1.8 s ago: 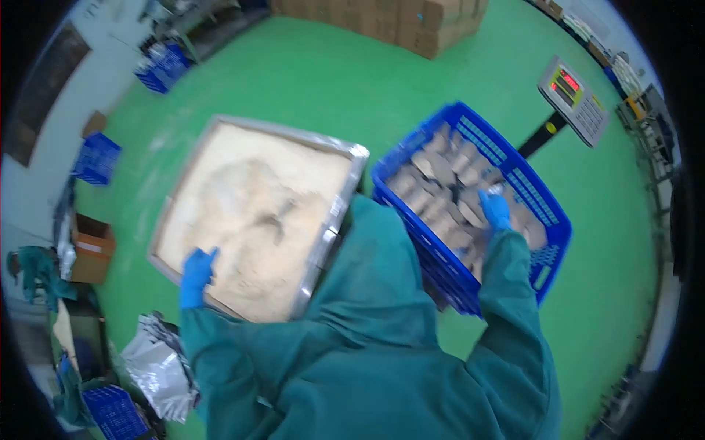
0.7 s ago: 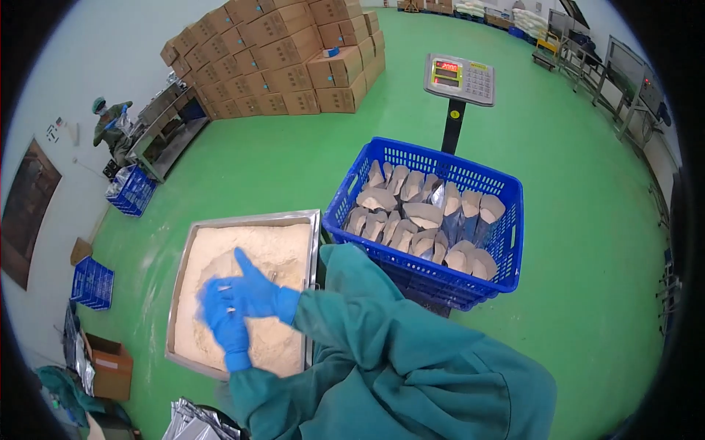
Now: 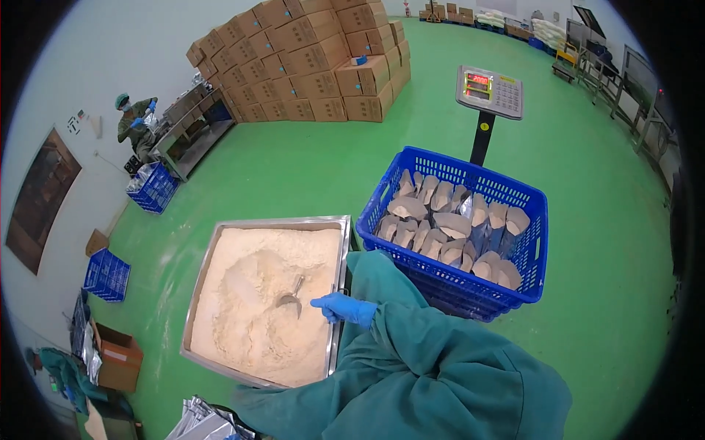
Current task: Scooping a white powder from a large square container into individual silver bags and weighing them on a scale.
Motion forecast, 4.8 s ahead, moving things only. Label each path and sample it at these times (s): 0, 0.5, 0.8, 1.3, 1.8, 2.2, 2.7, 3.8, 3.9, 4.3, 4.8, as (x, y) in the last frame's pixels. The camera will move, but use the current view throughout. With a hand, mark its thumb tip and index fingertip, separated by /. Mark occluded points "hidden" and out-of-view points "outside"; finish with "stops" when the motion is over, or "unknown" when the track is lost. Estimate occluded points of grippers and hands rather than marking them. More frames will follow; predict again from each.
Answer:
metal scoop: (290, 301) (290, 301) (290, 301) (293, 304) (275, 297) (293, 320) (255, 286) (308, 299) (284, 285) (246, 296) (313, 308)
silver foil bag: hidden (198, 434) outside (180, 353) (205, 340) (206, 334) (218, 338) (222, 328) (222, 327) (227, 329) (221, 326)
left hand: (239, 433)/(238, 439) (229, 438)/outside outside (171, 365)/(165, 363) (203, 345)/(204, 348) (204, 340)/(198, 338) (228, 299)/(228, 300) (217, 317)/(220, 319) (218, 316)/(222, 318) stops
right hand: (312, 302)/(328, 311) (313, 304)/(325, 312) (303, 280)/(310, 283) (294, 296)/(291, 288) (270, 292)/(266, 290) (295, 307)/(301, 306) (250, 274)/(256, 267) (297, 289)/(304, 285) (276, 274)/(285, 268) (232, 288)/(234, 278) (300, 302)/(302, 296)

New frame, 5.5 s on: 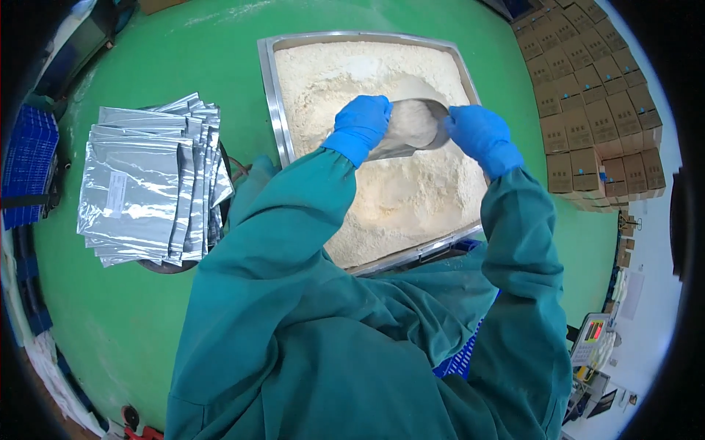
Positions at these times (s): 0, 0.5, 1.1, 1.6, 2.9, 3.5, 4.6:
metal scoop: (422, 124) (399, 181) (399, 181) (399, 181) (399, 181) (399, 181) (381, 179)
silver foil bag: (401, 130) (393, 130) (459, 144) (577, 331) (486, 351) stops
silver foil bag: (128, 192) (128, 192) (128, 192) (128, 192) hidden (128, 188) (148, 201)
left hand: (390, 105)/(382, 111) (386, 110)/(375, 111) (447, 81)/(421, 89) (499, 170)/(470, 151) (518, 231)/(537, 203) (200, 224)/(167, 193) (194, 233)/(190, 229)
right hand: (457, 119)/(464, 120) (428, 135)/(438, 142) (526, 146)/(517, 165) (609, 341)/(600, 342) (527, 318)/(519, 308) (481, 194)/(472, 200) (396, 189)/(397, 192)

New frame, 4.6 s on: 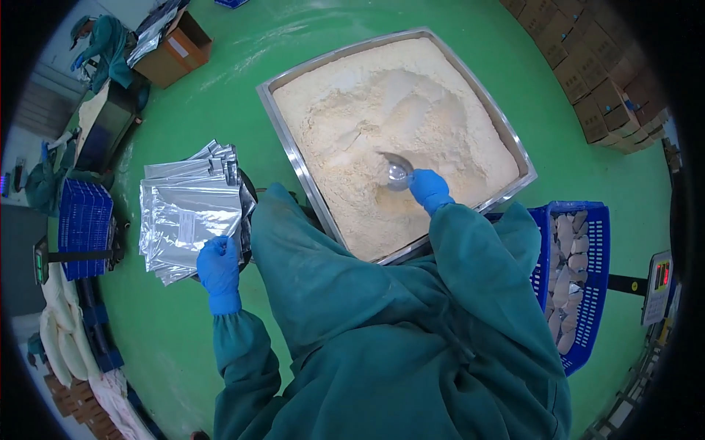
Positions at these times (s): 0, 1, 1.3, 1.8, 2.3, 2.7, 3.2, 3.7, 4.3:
metal scoop: (397, 172) (560, 342) (562, 341) (592, 216) (391, 181) (418, 157) (598, 300) (556, 337) (589, 235)
silver foil bag: (193, 224) (207, 102) (226, 105) (334, 85) (338, 111) (336, 107) (339, 102) (336, 99) (348, 74)
left hand: (232, 244)/(228, 242) (193, 145)/(169, 170) (182, 140)/(167, 138) (290, 101)/(275, 105) (317, 115)/(311, 111) (311, 114)/(307, 110) (314, 107)/(304, 110) (312, 104)/(296, 108) (321, 81)/(313, 80)
right hand: (412, 176)/(416, 180) (562, 365)/(561, 368) (565, 356)/(566, 356) (597, 246)/(599, 242) (413, 178)/(419, 178) (442, 170)/(441, 179) (594, 329)/(587, 331) (565, 352)/(567, 350) (597, 262)/(601, 257)

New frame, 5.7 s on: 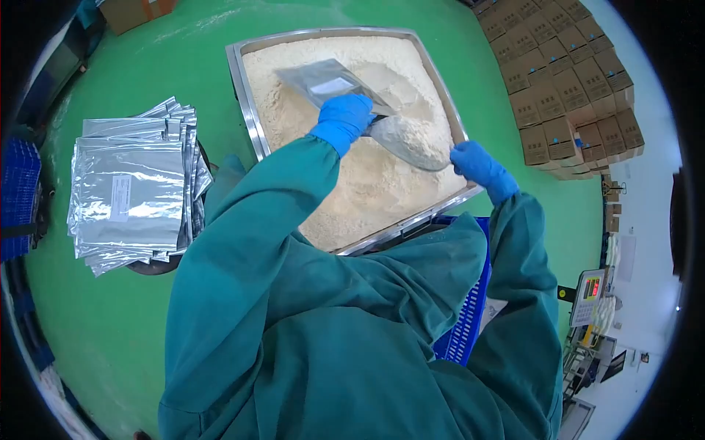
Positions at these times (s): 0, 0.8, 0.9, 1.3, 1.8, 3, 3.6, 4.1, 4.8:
metal scoop: (411, 143) (411, 199) (382, 209) (356, 216) (398, 122) (416, 134) (436, 134) (364, 175) (364, 175)
silver foil bag: (332, 89) (362, 115) (362, 114) (356, 110) (360, 112) (355, 110) (358, 113) (347, 117) (374, 124)
left hand: (376, 118)/(364, 103) (343, 93)/(338, 91) (343, 93)/(338, 92) (336, 86)/(331, 90) (350, 95)/(344, 101) (344, 84)/(339, 87) (346, 86)/(342, 91) (323, 108)/(308, 110) (371, 68)/(353, 79)
right hand: (446, 152)/(450, 163) (424, 191)/(431, 190) (391, 204)/(398, 205) (377, 205)/(382, 211) (430, 120)/(438, 127) (451, 141)/(454, 147) (457, 131)/(467, 131) (382, 106)/(385, 119) (532, 268)/(524, 263)

